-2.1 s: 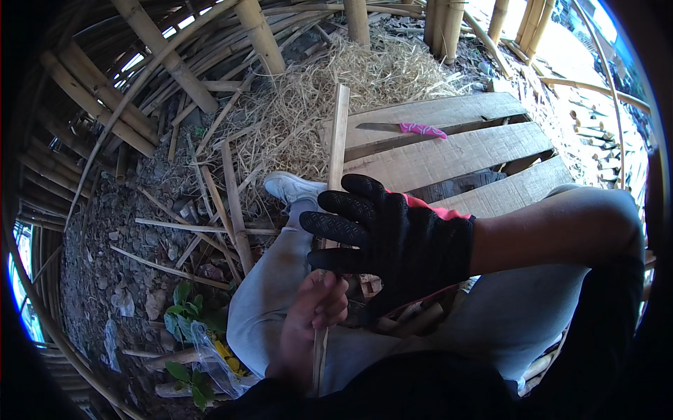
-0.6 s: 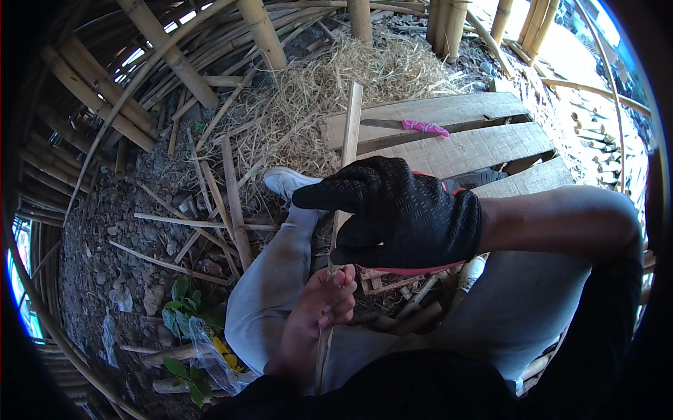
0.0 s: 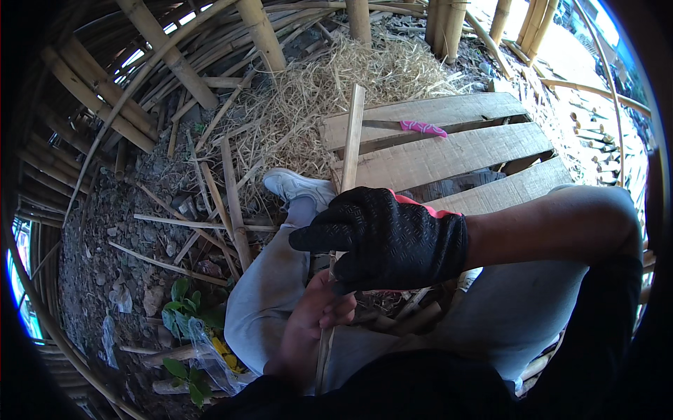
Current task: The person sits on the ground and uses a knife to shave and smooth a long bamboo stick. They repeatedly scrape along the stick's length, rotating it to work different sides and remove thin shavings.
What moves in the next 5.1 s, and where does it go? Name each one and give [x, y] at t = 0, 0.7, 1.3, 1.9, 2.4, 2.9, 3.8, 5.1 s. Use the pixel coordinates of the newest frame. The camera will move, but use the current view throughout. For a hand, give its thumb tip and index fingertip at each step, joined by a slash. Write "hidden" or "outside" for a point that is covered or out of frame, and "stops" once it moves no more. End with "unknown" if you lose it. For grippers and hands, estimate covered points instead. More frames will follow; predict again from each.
flat bamboo stick: [335, 255] [322, 220] [339, 222] [350, 231] [344, 233] [357, 247] [332, 235] [333, 237]
pink-handled knife: [404, 126] [404, 126] [401, 126] [420, 54] [365, 165] [359, 232] [350, 232] [357, 161]
left hand: [343, 279]/[345, 281] [307, 254]/[336, 254] [321, 257]/[338, 279] [328, 260]/[373, 275] [325, 255]/[350, 274] [338, 265]/[353, 287] [313, 263]/[339, 287] [315, 271]/[334, 298]
right hand: [352, 277]/[324, 259] [418, 37]/[409, 31] [406, 136]/[410, 131] [420, 71]/[425, 74] [379, 183]/[376, 167] [377, 231]/[368, 223] [365, 228]/[371, 219] [375, 152]/[386, 145]

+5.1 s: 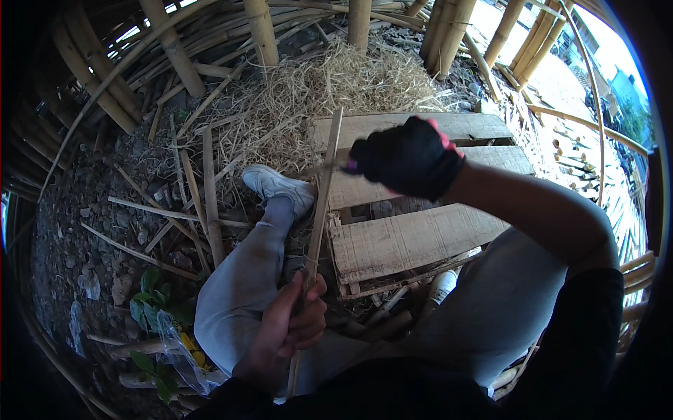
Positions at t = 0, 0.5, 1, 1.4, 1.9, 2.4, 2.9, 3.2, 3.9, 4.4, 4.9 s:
flat bamboo stick: [316, 239] [325, 239] [310, 234] [314, 234] [302, 228] [318, 232] [326, 246] [316, 234] [312, 236] [321, 229] [308, 236]
pink-handled knife: [345, 165] [378, 103] [323, 218] [334, 233] [389, 99] [331, 245] [358, 148] [400, 79] [345, 167] [447, 73] [321, 201]
left hand: [295, 273]/[313, 301] [299, 276]/[313, 305] [292, 261]/[305, 282] [296, 263]/[312, 287] [282, 265]/[297, 291] [298, 263]/[313, 287] [308, 264]/[322, 288] [299, 260]/[309, 283] [297, 268]/[298, 291] [299, 290]/[300, 323] [296, 271]/[294, 294]
right hand: [364, 159]/[375, 152] [390, 111]/[396, 109] [343, 222]/[348, 212] [353, 234]/[353, 226] [394, 112]/[386, 104] [351, 247]/[353, 235] [369, 155]/[378, 150] [400, 88]/[411, 86] [359, 172]/[367, 164] [450, 73]/[456, 80] [334, 213]/[353, 197]

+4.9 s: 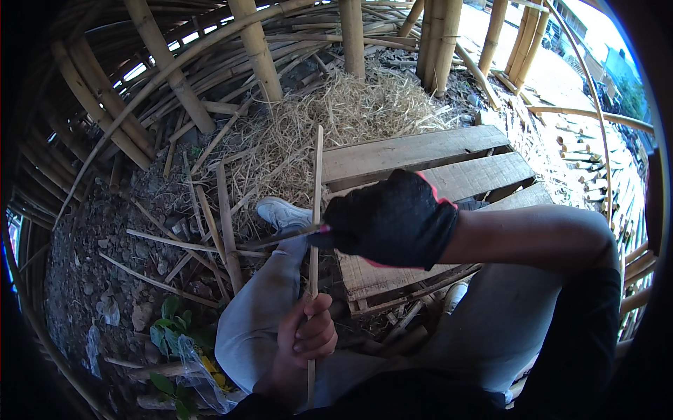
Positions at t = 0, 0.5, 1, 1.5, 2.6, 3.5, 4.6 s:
flat bamboo stick: [313, 260] [337, 271] [318, 252] [330, 256] [326, 270] [331, 255] [311, 256]
pink-handled knife: [320, 228] [364, 145] [365, 89] [359, 230] [325, 272] [396, 85] [336, 221]
left hand: [305, 293]/[303, 313] [321, 303]/[318, 326] [301, 287]/[336, 292] [309, 298]/[331, 308] [307, 294]/[330, 306] [307, 299]/[326, 318] [293, 292]/[312, 308]
right hand: [332, 237]/[349, 222] [367, 153]/[384, 151] [374, 100]/[382, 103] [374, 237]/[374, 230] [331, 248]/[330, 236] [397, 84]/[417, 120] [352, 232]/[359, 216]

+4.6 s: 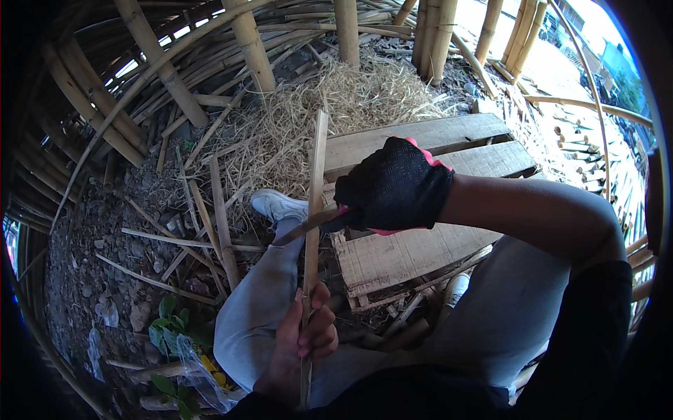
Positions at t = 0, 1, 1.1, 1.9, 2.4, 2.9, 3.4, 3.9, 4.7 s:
flat bamboo stick: [311, 250] [318, 247] [320, 247] [325, 260] [310, 253] [310, 248] [306, 254] [316, 252] [325, 257]
pink-handled knife: [338, 212] [327, 253] [329, 254] [351, 174] [411, 71] [325, 269] [326, 227] [420, 95] [433, 80]
left hand: [292, 288]/[313, 305] [301, 300]/[312, 316] [302, 301]/[312, 317] [311, 291]/[321, 306] [294, 298]/[309, 315] [292, 303]/[306, 317] [293, 297]/[307, 312] [297, 309]/[311, 325] [299, 308]/[314, 327]
right hand: [354, 224]/[362, 207] [335, 270]/[338, 250] [336, 270]/[341, 249] [355, 162]/[377, 153] [410, 77]/[419, 82] [344, 278]/[349, 264] [353, 217]/[356, 203] [413, 87]/[426, 95] [418, 81]/[427, 82]

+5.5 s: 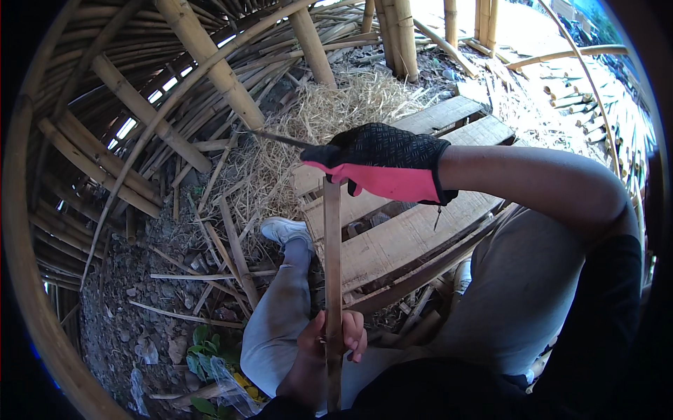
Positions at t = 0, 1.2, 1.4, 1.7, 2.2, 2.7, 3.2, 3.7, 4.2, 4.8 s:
flat bamboo stick: [333, 292] [357, 342] [349, 347] [355, 340] [341, 316] [350, 315] [317, 309] [329, 310] [329, 312] [320, 319]
pink-handled knife: [313, 148] [381, 242] [383, 268] [379, 263] [363, 265] [371, 267] [387, 203] [360, 239] [348, 268] [389, 132]
left hand: [316, 305]/[351, 322] [354, 317]/[374, 338] [349, 332]/[365, 347] [349, 313]/[372, 334] [329, 302]/[340, 328] [334, 306]/[343, 330] [304, 306]/[311, 327] [319, 306]/[321, 328] [318, 304]/[320, 327] [307, 316]/[311, 341]
right hand: [333, 176]/[338, 176] [375, 261]/[376, 241] [379, 285]/[378, 267] [376, 285]/[379, 270] [370, 269]/[370, 247] [380, 260]/[391, 252] [382, 214]/[388, 198] [380, 217]/[388, 212] [355, 274]/[366, 258] [391, 148]/[397, 139]

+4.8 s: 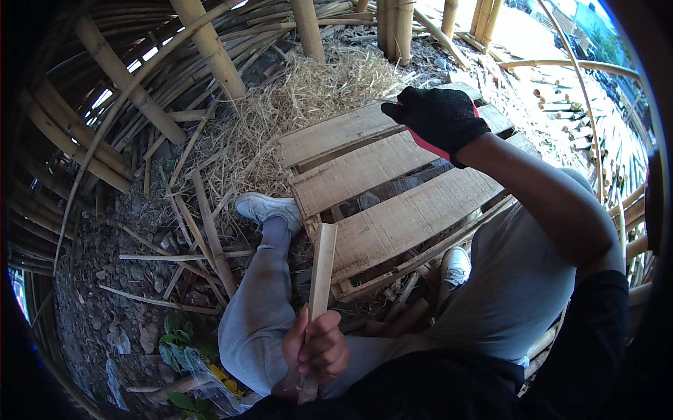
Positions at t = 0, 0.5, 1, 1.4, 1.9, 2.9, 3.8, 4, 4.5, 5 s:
flat bamboo stick: [317, 310] [327, 301] [311, 295] [338, 301] [350, 293] [352, 276] [352, 274] [350, 274] [342, 269] [341, 273]
pink-handled knife: [399, 104] [353, 266] [359, 225] [352, 254] [378, 189] [372, 247] [365, 269] [365, 255] [360, 269] [356, 282]
left hand: [301, 307]/[308, 337] [313, 296]/[315, 322] [291, 293]/[305, 315] [323, 303]/[345, 321] [330, 304]/[341, 334] [333, 295]/[350, 312] [333, 296]/[340, 324] [335, 293]/[339, 318] [326, 296]/[333, 322] [324, 297]/[335, 319]
right hand: [401, 120]/[406, 112] [369, 257]/[375, 245] [362, 235]/[369, 218] [362, 259]/[352, 237] [379, 201]/[385, 168] [365, 265]/[393, 246] [365, 251]/[366, 232] [365, 224]/[367, 201] [420, 107]/[423, 112] [362, 281]/[376, 262]

